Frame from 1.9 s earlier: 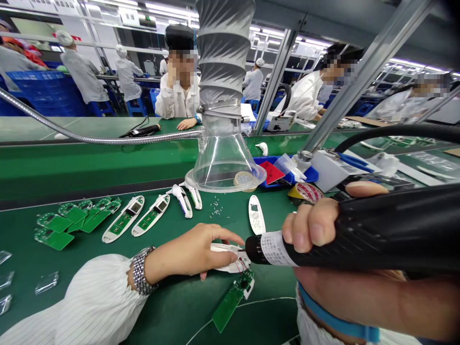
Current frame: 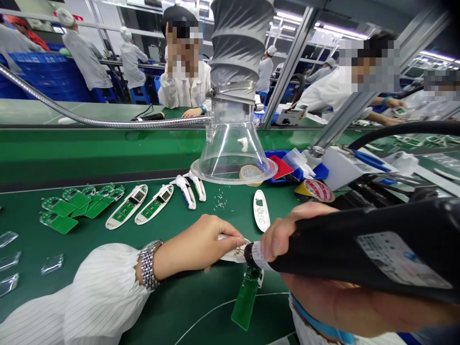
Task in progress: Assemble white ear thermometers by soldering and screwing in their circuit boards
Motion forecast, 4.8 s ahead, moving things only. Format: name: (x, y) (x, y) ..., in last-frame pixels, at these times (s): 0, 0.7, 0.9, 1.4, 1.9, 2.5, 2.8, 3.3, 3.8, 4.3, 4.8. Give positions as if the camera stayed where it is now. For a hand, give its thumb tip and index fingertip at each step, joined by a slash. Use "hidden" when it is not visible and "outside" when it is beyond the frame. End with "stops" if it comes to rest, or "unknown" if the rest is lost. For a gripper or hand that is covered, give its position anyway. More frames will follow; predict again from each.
black electric screwdriver: (359, 246) hidden (416, 267) (452, 283) hidden outside outside outside outside outside (316, 275)
white ear thermometer body: (233, 251) (233, 251) (236, 254) (228, 270) (228, 275) (220, 273) (221, 273) (221, 273) (220, 273) (220, 273) (225, 270)
left hand: (245, 240)/(246, 251) (244, 241)/(244, 252) (247, 245)/(246, 254) (238, 267)/(248, 268) (250, 257)/(259, 255) (239, 241)/(243, 241) (240, 236)/(244, 238) (242, 242)/(246, 243) (241, 240)/(252, 237) (226, 219)/(227, 214) (233, 284)/(229, 254)

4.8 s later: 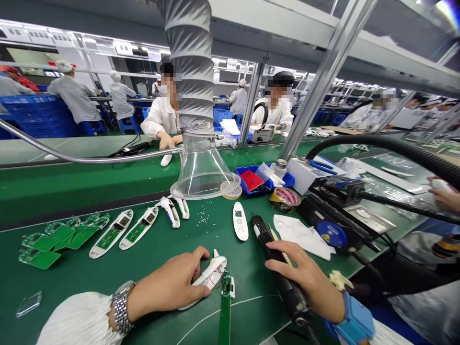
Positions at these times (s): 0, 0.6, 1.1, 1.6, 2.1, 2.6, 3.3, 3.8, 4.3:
white ear thermometer body: (206, 280) (205, 277) (207, 266) (215, 270) (217, 271) (218, 272) (203, 261) (217, 280) (208, 281)
green circuit board with display and wires: (226, 307) (225, 301) (217, 294) (212, 302) (211, 301) (211, 301) (202, 285) (194, 301) (194, 268)
white and mint-green probe cap: (216, 254) (216, 250) (221, 249) (228, 251) (231, 254) (231, 254) (227, 246) (239, 274) (228, 262)
left hand: (212, 289)/(210, 264) (214, 276)/(214, 259) (209, 266)/(215, 251) (205, 278)/(223, 260) (203, 279)/(224, 261) (203, 278)/(224, 262) (206, 263)/(210, 261) (207, 292)/(212, 312) (220, 277)/(224, 293)
right hand: (281, 267)/(266, 263) (223, 267)/(222, 265) (234, 256)/(230, 253) (232, 260)/(223, 257) (241, 255)/(239, 267) (255, 252)/(253, 263) (335, 283)/(337, 280) (244, 239)/(222, 249) (228, 226)/(216, 248)

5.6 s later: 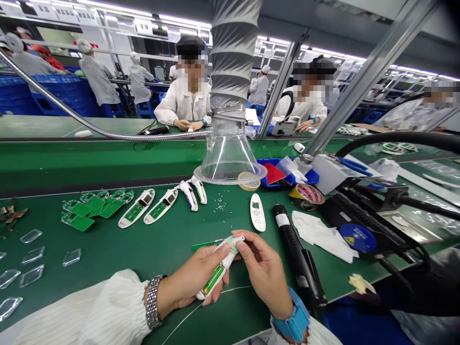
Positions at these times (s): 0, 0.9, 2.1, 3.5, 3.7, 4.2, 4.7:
white ear thermometer body: (219, 268) (222, 275) (220, 272) (214, 251) stops
green circuit board with display and wires: (206, 247) (209, 248) (207, 247) (197, 238) stops
white and mint-green probe cap: (236, 241) (251, 241) (255, 238) (235, 250) (232, 252) (231, 252) (235, 249)
left hand: (234, 241)/(233, 269) (235, 248)/(235, 277) (237, 243)/(232, 269) (238, 258)/(231, 240) (238, 257)/(230, 239) (235, 261)/(228, 241) (235, 251)/(227, 241)
right hand: (240, 241)/(233, 236) (256, 229)/(249, 233) (254, 233)/(253, 233) (242, 241)/(233, 238) (238, 243)/(229, 239) (237, 245)/(228, 241) (237, 245)/(231, 237)

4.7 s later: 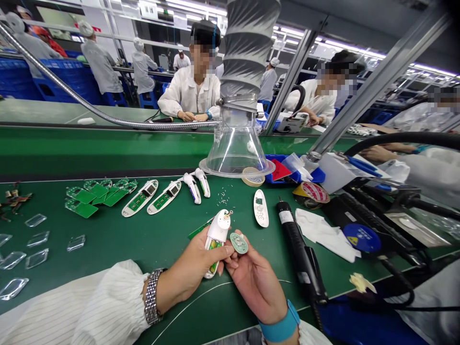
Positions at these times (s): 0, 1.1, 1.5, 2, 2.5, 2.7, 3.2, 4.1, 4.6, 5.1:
white ear thermometer body: (217, 241) (214, 236) (214, 237) (220, 244) (223, 246) (223, 247) (225, 248) (224, 254) (224, 252) (232, 260)
green circuit board with display and wires: (200, 229) (198, 226) (198, 227) (203, 230) (207, 233) (207, 233) (208, 234) (213, 236) (213, 236) (224, 240)
white and mint-green probe cap: (239, 242) (237, 242) (241, 242) (247, 239) (252, 237) (254, 236) (253, 238) (243, 243) (242, 249) (253, 269)
left hand: (241, 245)/(231, 235) (236, 241)/(227, 228) (236, 240)/(229, 232) (239, 248)/(234, 235) (238, 249)/(236, 237) (238, 250)/(235, 237) (240, 252)/(237, 237) (244, 259)/(238, 262) (243, 254)/(234, 263) (246, 273)/(241, 271)
right hand: (241, 239)/(235, 231) (238, 244)/(233, 236) (241, 240)/(239, 238) (252, 240)/(248, 236) (255, 234)/(251, 233) (260, 234)/(256, 231) (263, 245)/(257, 234) (252, 252)/(247, 242) (252, 260)/(245, 250) (255, 253)/(247, 251)

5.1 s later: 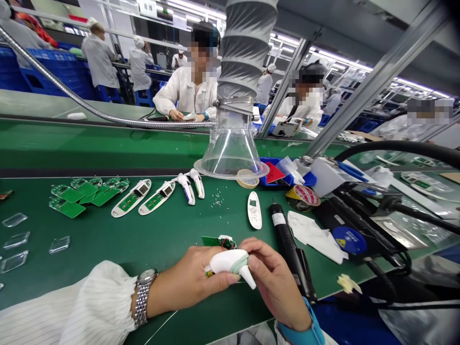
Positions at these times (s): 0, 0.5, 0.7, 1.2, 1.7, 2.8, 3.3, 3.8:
black electric screwdriver: (292, 252) (292, 252) (292, 252) (292, 252) (292, 252) (281, 253) (373, 236) (298, 214)
white ear thermometer body: (224, 262) (227, 261) (226, 257) (208, 268) (208, 266) (216, 256) (214, 256) (210, 255)
green circuit board with display and wires: (217, 241) (217, 240) (216, 238) hidden hidden (204, 232) (202, 232) (208, 233)
white and mint-green probe cap: (245, 271) (247, 269) (246, 263) (229, 230) (227, 229) (233, 258) (231, 260) (229, 260)
left hand: (238, 276)/(234, 274) (240, 273)/(232, 268) (241, 269)/(234, 264) (215, 230)/(241, 262) (214, 229)/(244, 256) (223, 268)/(222, 245) (221, 267)/(222, 250) (207, 237)/(210, 239)
right hand: (247, 255)/(240, 253) (251, 252)/(246, 253) (249, 247)/(243, 243) (245, 238)/(235, 226) (244, 240)/(234, 226) (292, 243)/(270, 240) (397, 231)/(396, 206) (276, 208)/(282, 195)

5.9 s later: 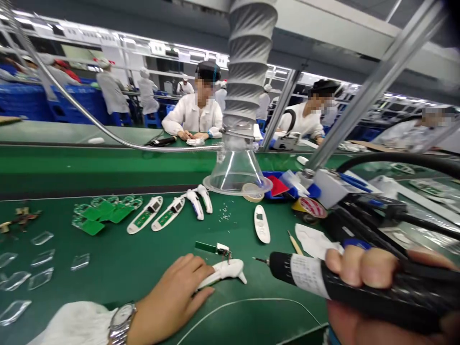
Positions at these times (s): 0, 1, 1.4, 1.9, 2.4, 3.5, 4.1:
black electric screwdriver: (367, 289) (348, 268) (330, 261) (310, 244) (294, 209) (307, 259) (328, 274)
white ear thermometer body: (221, 272) (234, 269) (231, 265) (226, 263) (232, 286) stops
green circuit board with display and wires: (211, 248) (243, 242) (242, 240) (237, 240) (236, 254) (229, 250) (236, 256)
white and mint-green probe cap: (242, 276) hidden hidden hidden (253, 297) (252, 303) (253, 304)
left hand: (211, 289)/(217, 276) (214, 282)/(234, 274) (213, 277)/(233, 271) (215, 275)/(226, 268) (224, 300)/(234, 292) (224, 266)/(226, 266) (231, 303)/(227, 270)
right hand: outside/(418, 258) (330, 267)/(317, 237) (313, 265)/(302, 237) (284, 253)/(277, 231) (274, 202)/(279, 192) (346, 261)/(316, 226) (394, 291)/(356, 243)

